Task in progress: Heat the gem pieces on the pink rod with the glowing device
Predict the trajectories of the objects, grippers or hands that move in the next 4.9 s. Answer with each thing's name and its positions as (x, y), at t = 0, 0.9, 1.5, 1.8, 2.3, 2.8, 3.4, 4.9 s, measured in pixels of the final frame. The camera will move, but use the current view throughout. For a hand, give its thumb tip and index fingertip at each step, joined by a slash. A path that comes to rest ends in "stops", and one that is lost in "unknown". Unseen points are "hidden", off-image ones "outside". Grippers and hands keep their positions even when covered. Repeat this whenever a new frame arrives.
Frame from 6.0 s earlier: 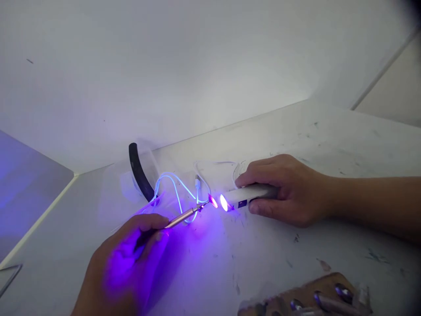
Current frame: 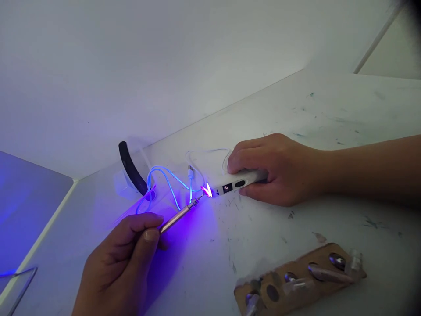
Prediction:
left hand: (161, 226)/(157, 222) (161, 228)/(157, 219) (162, 225)/(154, 217) (161, 227)/(152, 218) (157, 225)/(153, 216) (159, 228)/(151, 220) (157, 231)/(148, 222) (159, 227)/(152, 224)

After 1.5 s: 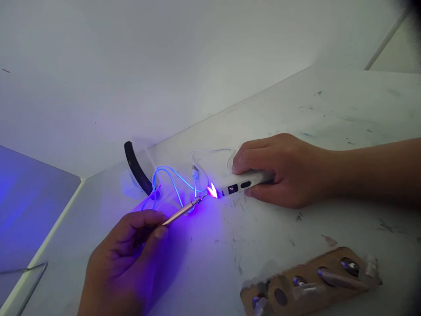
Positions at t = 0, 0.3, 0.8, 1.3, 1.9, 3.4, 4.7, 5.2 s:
left hand: (167, 225)/(159, 216) (166, 227)/(157, 218) (162, 225)/(158, 216) (164, 228)/(156, 219) (162, 230)/(153, 222) (164, 227)/(157, 223) (164, 228)/(156, 225) (165, 228)/(155, 221)

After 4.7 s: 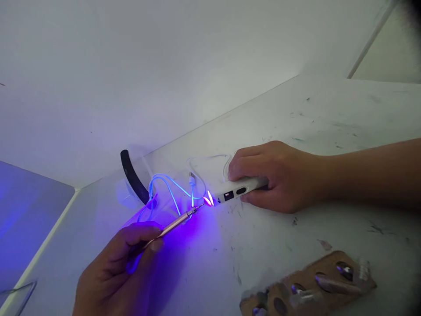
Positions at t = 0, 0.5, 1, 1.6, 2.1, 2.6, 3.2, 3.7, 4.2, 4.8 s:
pink metal rod with gem tip: (172, 226) (172, 227) (172, 229) (173, 228) (174, 228) (172, 228) (180, 224) (182, 221) stops
white handheld UV lamp: (238, 189) (238, 189) (238, 189) (238, 188) (238, 188) (237, 187) (239, 187) (239, 184) (242, 180) (245, 178)
left hand: (161, 239)/(153, 235) (162, 238)/(152, 231) (160, 237)/(148, 231) (160, 237)/(150, 228) (161, 238)/(150, 229) (160, 237)/(154, 229) (159, 238)/(162, 229) (161, 232)/(169, 220) (161, 230)/(173, 224) (161, 228)/(174, 219)
right hand: (245, 192)/(237, 187) (245, 191)/(237, 186) (245, 192)/(237, 186) (245, 191)/(236, 186) (246, 191)/(237, 187) (246, 191)/(239, 186) (245, 192)/(235, 183) (245, 192)/(233, 182) (246, 188)/(231, 178) (245, 185)/(231, 175)

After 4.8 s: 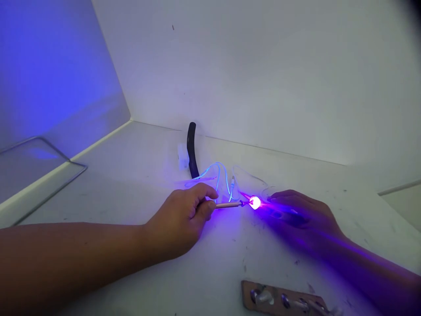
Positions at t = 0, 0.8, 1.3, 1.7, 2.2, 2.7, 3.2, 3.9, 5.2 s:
pink metal rod with gem tip: (226, 205) (227, 201) (230, 197) (232, 204) (220, 206) (225, 215) (228, 218) (217, 208) (227, 218)
white handheld UV lamp: (276, 212) (285, 215) (289, 208) (284, 206) (279, 204) (279, 212) (280, 211) (276, 208) (274, 206)
left hand: (212, 202)/(215, 201) (212, 201)/(217, 202) (213, 206)/(220, 202) (214, 213)/(219, 209) (209, 217)/(210, 211) (212, 218)/(215, 218) (217, 219)/(218, 218) (206, 209)/(206, 214) (213, 218)/(209, 224)
right hand: (271, 216)/(268, 203) (280, 216)/(279, 208) (283, 212)/(279, 199) unknown

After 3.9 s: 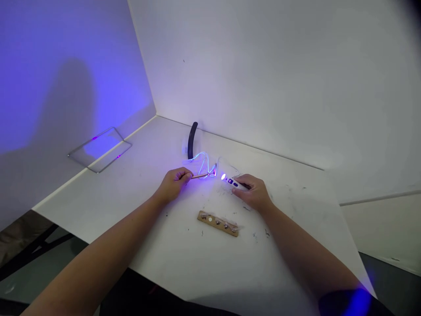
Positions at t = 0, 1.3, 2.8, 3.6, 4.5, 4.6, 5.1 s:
left hand: (192, 175)/(193, 179) (194, 179)/(193, 184) (191, 183)/(194, 183) stops

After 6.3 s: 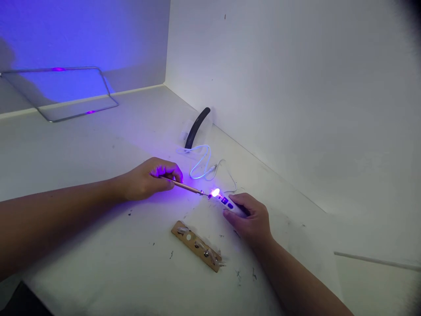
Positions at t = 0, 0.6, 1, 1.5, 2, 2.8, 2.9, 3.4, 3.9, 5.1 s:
white handheld UV lamp: (230, 205) (229, 205) (230, 205) (231, 206) (231, 206) (231, 205) (231, 205) (231, 205) (234, 199) (219, 207)
right hand: (226, 210)/(226, 198) (226, 210)/(226, 199) (227, 210)/(226, 199) (227, 210)/(227, 199) (227, 210)/(228, 199) (227, 210)/(227, 199) (227, 210)/(227, 199) (228, 209)/(229, 200) (232, 202)/(233, 193) (209, 201)/(203, 191)

